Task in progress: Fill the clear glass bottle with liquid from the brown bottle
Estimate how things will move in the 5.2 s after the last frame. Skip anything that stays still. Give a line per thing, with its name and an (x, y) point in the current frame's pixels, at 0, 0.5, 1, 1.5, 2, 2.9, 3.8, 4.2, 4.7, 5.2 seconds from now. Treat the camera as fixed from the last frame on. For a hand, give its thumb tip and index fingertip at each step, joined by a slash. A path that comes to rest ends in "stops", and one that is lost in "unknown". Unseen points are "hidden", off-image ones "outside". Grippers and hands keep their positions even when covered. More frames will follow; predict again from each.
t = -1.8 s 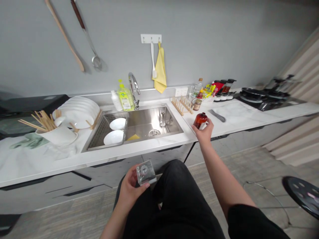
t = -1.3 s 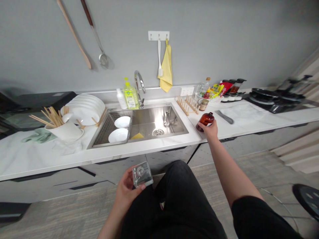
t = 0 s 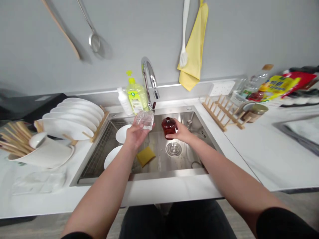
clear square glass bottle: (145, 121) (149, 122) (150, 124) stops
left hand: (144, 126)/(142, 113) (149, 128)/(146, 116) (151, 128)/(149, 119) (153, 128)/(150, 120) (153, 129)/(150, 120) (153, 129)/(151, 117) stops

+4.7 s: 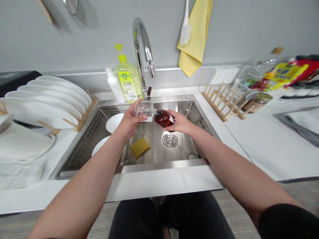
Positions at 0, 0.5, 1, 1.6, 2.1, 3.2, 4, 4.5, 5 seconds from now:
brown bottle: (164, 119) (164, 119) (163, 120) (163, 121) (162, 121) (162, 123) (161, 125) stops
left hand: (148, 117)/(143, 100) (148, 118)/(143, 101) (148, 119)/(142, 101) (147, 119)/(138, 104) (147, 119)/(138, 102) (150, 120)/(140, 100) (150, 121)/(142, 98) stops
right hand: (163, 130)/(162, 114) (164, 130)/(162, 114) (163, 131)/(161, 115) (162, 133)/(161, 117) (162, 133)/(160, 117) (161, 135)/(159, 119) (161, 137)/(158, 121) (160, 138)/(158, 122) (161, 139)/(158, 123)

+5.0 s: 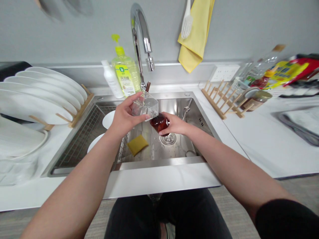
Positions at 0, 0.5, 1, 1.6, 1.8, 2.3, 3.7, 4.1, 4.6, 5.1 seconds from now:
clear square glass bottle: (146, 106) (146, 107) (147, 107) (147, 109) (147, 109) (150, 112) (134, 100) (137, 106) (135, 107) (147, 158)
brown bottle: (159, 123) (159, 124) (159, 124) (159, 125) (159, 126) (158, 129) (165, 116) (168, 115) (178, 119) (208, 164)
left hand: (151, 119)/(142, 94) (150, 118)/(142, 94) (151, 119)/(143, 94) (153, 121)/(146, 96) (153, 122)/(145, 97) (155, 125)/(150, 100) (129, 101)/(131, 100) (133, 104)/(136, 101) (138, 112)/(139, 104) (154, 172)/(147, 145)
right hand: (159, 136)/(157, 120) (159, 135)/(157, 120) (159, 136)/(157, 121) (160, 137)/(157, 123) (160, 138)/(156, 123) (160, 141)/(155, 126) (162, 126)/(161, 110) (163, 125)/(164, 110) (171, 136)/(172, 110) (199, 187)/(199, 144)

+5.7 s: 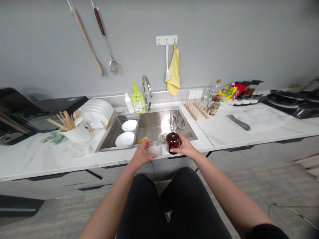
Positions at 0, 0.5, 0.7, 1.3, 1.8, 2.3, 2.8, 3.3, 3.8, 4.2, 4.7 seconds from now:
white pump cap with tube: hidden hidden hidden hidden hidden (94, 149) (130, 141) (145, 139) (152, 144) (152, 142) (152, 141)
left hand: (158, 155)/(152, 143) (157, 154)/(152, 140) (157, 154)/(152, 138) (142, 152)/(138, 140) (100, 151)/(92, 145) (95, 151)/(93, 149) (128, 143)/(130, 139) (145, 139)/(148, 137) (149, 144)/(156, 145) (152, 143)/(154, 142) (153, 144)/(155, 139)
right hand: (169, 151)/(170, 136) (169, 150)/(170, 135) (169, 151)/(170, 135) (180, 147)/(188, 131) (163, 164)/(159, 149) (158, 162)/(154, 146) (157, 162)/(152, 149) stops

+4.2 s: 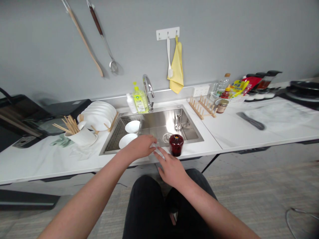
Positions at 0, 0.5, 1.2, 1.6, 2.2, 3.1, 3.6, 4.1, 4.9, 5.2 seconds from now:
clear square glass bottle: (155, 155) (155, 154) (155, 154) (156, 154) (155, 155) (156, 156) (155, 154) (154, 152) (149, 151) (111, 152)
white pump cap with tube: (154, 145) (154, 144) (155, 144) (155, 146) (155, 145) (155, 148) (153, 147) (153, 146) (149, 147) (107, 149)
left hand: (154, 147)/(157, 145) (155, 148)/(157, 142) (154, 150)/(159, 137) (156, 150)/(158, 140) (158, 148)/(155, 142) (152, 149)/(156, 147) (152, 150)/(156, 146) (153, 149)/(158, 147) (149, 158)/(146, 143) (116, 154)/(105, 150)
right hand: (162, 167)/(154, 152) (161, 167)/(154, 152) (161, 167)/(154, 152) (162, 166)/(154, 152) (161, 166)/(154, 152) (162, 167)/(154, 152) (162, 165)/(154, 152) (162, 164)/(154, 152) (159, 166)/(152, 153) (166, 170)/(158, 161)

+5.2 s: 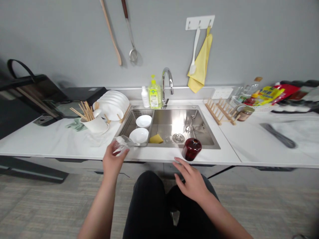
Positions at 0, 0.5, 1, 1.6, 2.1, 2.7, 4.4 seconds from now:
clear square glass bottle: (123, 145) (101, 141) (103, 140) (103, 140) (103, 140) hidden hidden
brown bottle: (191, 149) (191, 149) (191, 149) (190, 149) (165, 153) (103, 149) (95, 144)
white pump cap with tube: (120, 141) (96, 139) (99, 136) (99, 136) (99, 136) hidden hidden
left hand: (128, 148)/(117, 141) (108, 143)/(94, 142) (114, 143)/(104, 139) (153, 146)/(152, 139) (170, 160)/(164, 143) (113, 149)/(101, 148) (149, 145)/(138, 153)
right hand: (178, 174)/(171, 163) (192, 172)/(187, 168) (196, 168)/(199, 170) (185, 157)/(192, 141) (164, 162)/(166, 144) (181, 147)/(182, 139) (182, 147)/(193, 153)

